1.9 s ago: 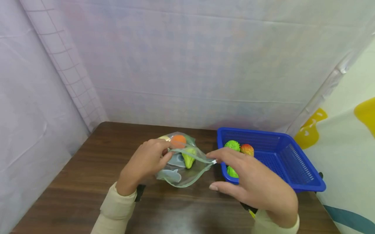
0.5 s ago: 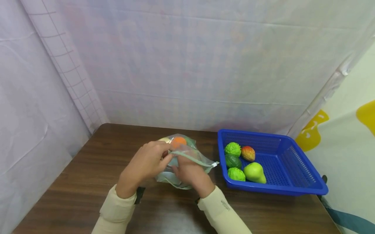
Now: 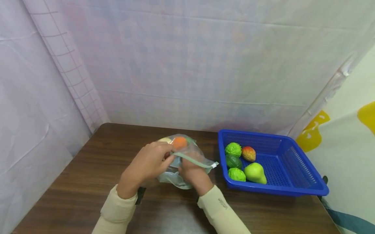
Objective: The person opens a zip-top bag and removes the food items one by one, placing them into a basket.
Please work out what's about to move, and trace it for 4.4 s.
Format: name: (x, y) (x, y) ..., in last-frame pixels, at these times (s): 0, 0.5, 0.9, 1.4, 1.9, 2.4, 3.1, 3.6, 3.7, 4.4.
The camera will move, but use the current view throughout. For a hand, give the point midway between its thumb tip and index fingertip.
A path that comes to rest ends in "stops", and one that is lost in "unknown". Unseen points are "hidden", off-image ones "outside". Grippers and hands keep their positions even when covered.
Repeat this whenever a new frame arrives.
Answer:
light green wrinkled chayote: hidden hidden hidden (181, 164) (178, 165) (178, 170) (182, 180) (190, 173) (194, 171) hidden
right hand: (179, 162) (182, 162) (184, 165) (182, 168) (176, 166) (177, 170) (176, 178) (183, 173) (188, 170) unknown

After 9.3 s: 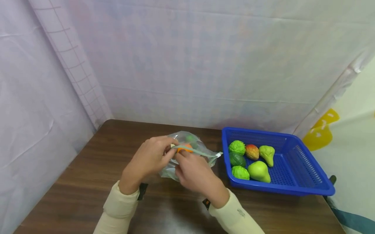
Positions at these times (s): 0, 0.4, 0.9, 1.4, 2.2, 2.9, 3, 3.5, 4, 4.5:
orange fruit: (185, 150) (185, 152) (184, 155) (184, 157) (184, 159) (182, 162) (182, 164) (182, 169) (190, 172) hidden
right hand: (176, 163) (176, 161) (177, 163) (184, 158) (182, 160) (180, 162) (180, 162) (179, 169) (184, 175) unknown

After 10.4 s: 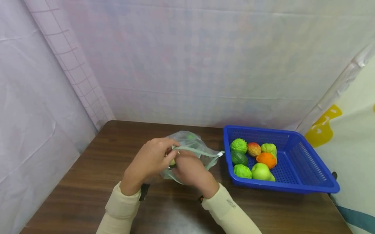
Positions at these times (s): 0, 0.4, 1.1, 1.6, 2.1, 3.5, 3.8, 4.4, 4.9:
pale yellow pear: (173, 161) hidden hidden hidden hidden (176, 168) (177, 169) (181, 175) (184, 179)
right hand: (173, 164) (170, 165) (171, 165) (172, 164) (176, 165) (175, 169) (175, 169) (175, 175) (178, 181)

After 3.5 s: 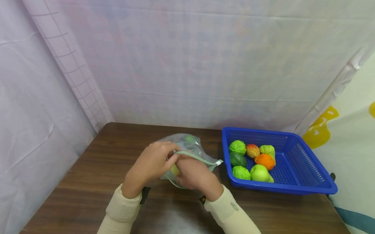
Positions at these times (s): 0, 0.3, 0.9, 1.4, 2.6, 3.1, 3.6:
pale yellow pear: (175, 170) (176, 171) (180, 177) (183, 181) (193, 173) (217, 152) hidden
right hand: (174, 170) (174, 171) (174, 177) (177, 182) (188, 177) (211, 155) unknown

